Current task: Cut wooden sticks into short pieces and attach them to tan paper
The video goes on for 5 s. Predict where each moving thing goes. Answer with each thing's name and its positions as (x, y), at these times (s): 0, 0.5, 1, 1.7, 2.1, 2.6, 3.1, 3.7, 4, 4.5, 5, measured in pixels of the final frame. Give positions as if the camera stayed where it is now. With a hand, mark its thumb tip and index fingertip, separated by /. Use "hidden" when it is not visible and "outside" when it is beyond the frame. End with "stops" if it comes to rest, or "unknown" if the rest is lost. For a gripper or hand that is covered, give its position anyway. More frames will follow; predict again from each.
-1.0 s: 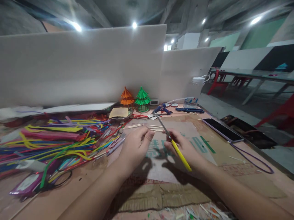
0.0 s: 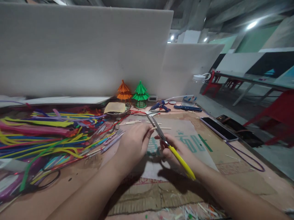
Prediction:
left hand: (152, 130)/(153, 132) (150, 132)/(154, 133) (152, 132)/(154, 132) (152, 131)/(153, 134) (149, 132)/(153, 134) (149, 132)/(154, 132) (147, 133)/(154, 136) (151, 132)/(154, 137) (152, 132)/(154, 137) (153, 132)/(153, 138) (153, 130)/(155, 134)
right hand: (159, 151)/(155, 139) (160, 152)/(156, 139) (159, 150)/(156, 140) (158, 152)/(156, 138) (159, 151)/(157, 140) (158, 149)/(156, 136) (158, 152)/(155, 136) (157, 149)/(157, 133) (157, 150)/(157, 133) (158, 148)/(159, 133) (161, 143)/(161, 131)

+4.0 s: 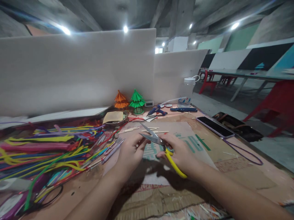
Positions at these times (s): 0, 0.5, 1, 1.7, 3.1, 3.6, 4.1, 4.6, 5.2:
yellow-handled scissors: (164, 145) (164, 145) (166, 143) (164, 144) (171, 133) (167, 143) (164, 145) (165, 143) (170, 134)
thin wooden stick: (147, 138) (146, 136) (149, 134) (146, 137) (136, 131) (144, 132) (144, 136) (145, 133) hidden
left hand: (147, 138)/(150, 143) (148, 138)/(150, 144) (148, 136)/(151, 139) (149, 138)/(152, 139) (145, 132)/(137, 141) (142, 131)/(145, 134) (148, 138)/(150, 140) (145, 135)/(146, 141) (137, 131)/(139, 133)
right hand: (154, 154)/(154, 138) (155, 153)/(155, 137) (157, 148)/(157, 136) (157, 156)/(157, 136) (163, 137)/(165, 130) (158, 149)/(157, 136) (156, 155)/(156, 137) (157, 149)/(157, 136) (164, 138)/(164, 130)

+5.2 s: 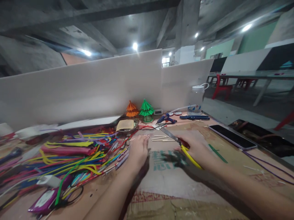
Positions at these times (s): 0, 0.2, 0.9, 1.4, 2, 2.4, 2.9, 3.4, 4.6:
yellow-handled scissors: (180, 142) (190, 140) (187, 145) (187, 144) (180, 141) (176, 148) (175, 151) stops
thin wooden stick: hidden hidden (145, 136) (147, 136) (152, 136) (156, 139) (155, 144) stops
left hand: (147, 139)/(149, 140) (159, 142)/(157, 138) (143, 137)/(141, 133) unknown
right hand: (174, 147)/(174, 139) (184, 142)/(183, 136) (182, 150)/(180, 140) (182, 147)/(181, 139) (172, 146)/(171, 137) (167, 153)/(168, 141) (168, 161)/(167, 145) (167, 162)/(167, 147) (165, 160)/(165, 146)

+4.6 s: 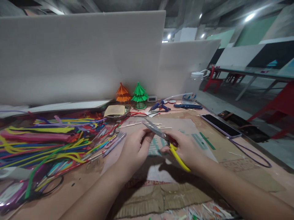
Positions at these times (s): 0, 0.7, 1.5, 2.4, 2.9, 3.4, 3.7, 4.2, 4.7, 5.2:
left hand: (151, 134)/(155, 138) (152, 133)/(154, 140) (150, 128)/(152, 135) (153, 132)/(154, 138) (154, 132)/(156, 138) (153, 132)/(155, 138) (150, 133)/(152, 140) (152, 131)/(154, 134) (150, 129)/(153, 131) (154, 133)/(157, 136)
right hand: (158, 148)/(159, 134) (160, 150)/(159, 135) (160, 145)/(159, 131) (159, 149)/(158, 133) (159, 151)/(159, 133) (160, 151)/(159, 134) (160, 150)/(159, 134) (163, 142)/(162, 130) (158, 149)/(158, 132) (158, 152)/(159, 134)

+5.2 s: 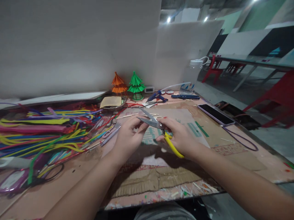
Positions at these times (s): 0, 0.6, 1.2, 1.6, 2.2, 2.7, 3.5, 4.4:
yellow-handled scissors: (163, 129) (166, 126) (173, 117) (173, 118) (169, 118) (170, 123) (164, 128) (165, 129)
thin wooden stick: (145, 121) (148, 117) (154, 115) hidden hidden hidden hidden hidden
thin wooden stick: (128, 116) (128, 116) (128, 116) (130, 114) (136, 111) (149, 105) (138, 115) (144, 121)
left hand: (149, 122)/(152, 125) (145, 119)/(149, 120) (155, 117)/(154, 113) unknown
right hand: (153, 139)/(155, 123) (157, 131)/(157, 121) (165, 119)/(167, 114) (165, 121)/(168, 115) (163, 122)/(164, 115) (163, 125)/(161, 116) (155, 137)/(156, 122) (156, 138)/(156, 123)

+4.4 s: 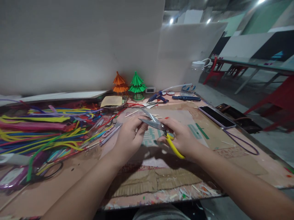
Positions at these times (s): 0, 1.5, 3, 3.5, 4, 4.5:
yellow-handled scissors: (165, 130) (172, 117) (167, 128) (164, 129) stops
thin wooden stick: (131, 114) hidden (146, 116) (144, 120) stops
right hand: (156, 139)/(156, 124) (165, 121)/(168, 116) (156, 134)/(157, 122) (156, 138)/(156, 122) stops

